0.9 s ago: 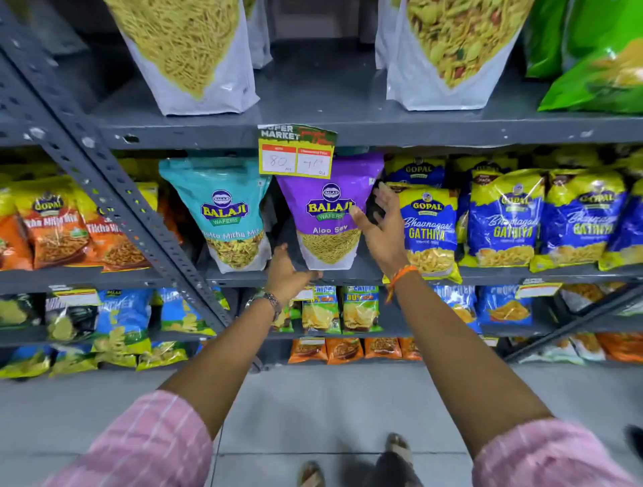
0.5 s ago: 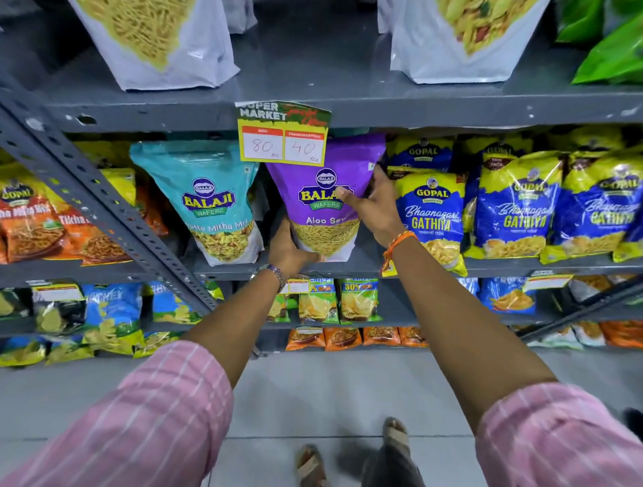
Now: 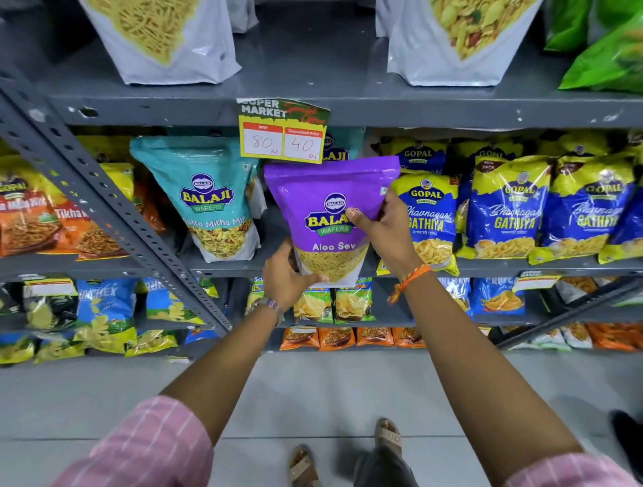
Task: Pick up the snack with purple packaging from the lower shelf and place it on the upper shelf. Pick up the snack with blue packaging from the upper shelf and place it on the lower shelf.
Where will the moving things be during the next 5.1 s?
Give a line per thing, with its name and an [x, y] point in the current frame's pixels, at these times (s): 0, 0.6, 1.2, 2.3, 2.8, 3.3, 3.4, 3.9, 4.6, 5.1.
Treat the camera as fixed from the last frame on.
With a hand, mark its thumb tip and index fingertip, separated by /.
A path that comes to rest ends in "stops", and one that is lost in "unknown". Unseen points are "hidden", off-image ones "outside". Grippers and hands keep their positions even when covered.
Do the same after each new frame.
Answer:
purple Balaji Aloo Sev pouch: [331, 221] [347, 182] outside outside stops
teal-blue Balaji Khatta Mitha pouch: [462, 25] [462, 25] [462, 25] [462, 25] outside outside outside outside [382, 248] [341, 230]
left hand: [332, 277]/[305, 244] [337, 310]/[297, 249] [322, 36]/outside [315, 28]/outside [442, 17]/outside [494, 43]/outside [508, 43]/outside outside [396, 329]/[328, 259] [353, 284]/[310, 249]
right hand: [349, 213]/[361, 193] [397, 143]/[413, 93] outside outside outside outside outside outside [417, 243]/[428, 200] [352, 220]/[362, 197]

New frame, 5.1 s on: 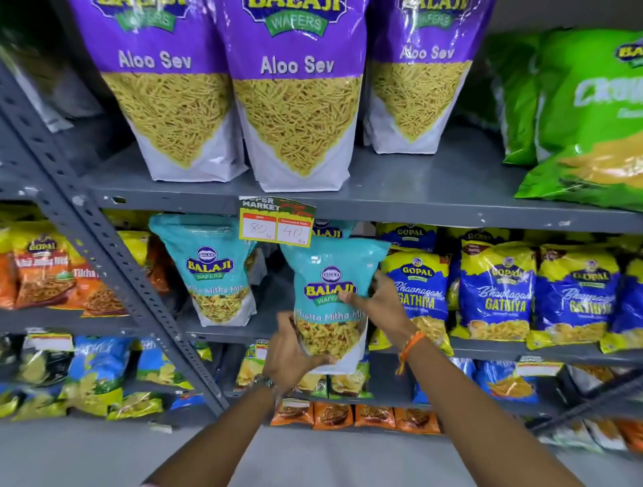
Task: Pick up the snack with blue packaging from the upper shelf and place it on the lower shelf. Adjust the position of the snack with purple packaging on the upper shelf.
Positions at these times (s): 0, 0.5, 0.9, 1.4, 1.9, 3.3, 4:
purple Balaji Aloo Sev pouch: [296, 60] [296, 60] [296, 60] [296, 60] [296, 60] [440, 33] [448, 54]
teal-blue Balaji Khatta Mitha pouch: [332, 303] [322, 274] [319, 274] [320, 275] [320, 280] stops
left hand: [339, 360]/[301, 320] [330, 322]/[293, 291] [320, 321]/[287, 289] [310, 319]/[286, 287] [245, 273]/[232, 261] [432, 158]/[369, 87] [408, 170]/[379, 113]
right hand: [340, 296]/[351, 274] [332, 266]/[344, 245] [333, 295]/[350, 267] [339, 310]/[347, 290] [375, 259]/[394, 247] [454, 69]/[473, 22] [461, 153]/[479, 113]

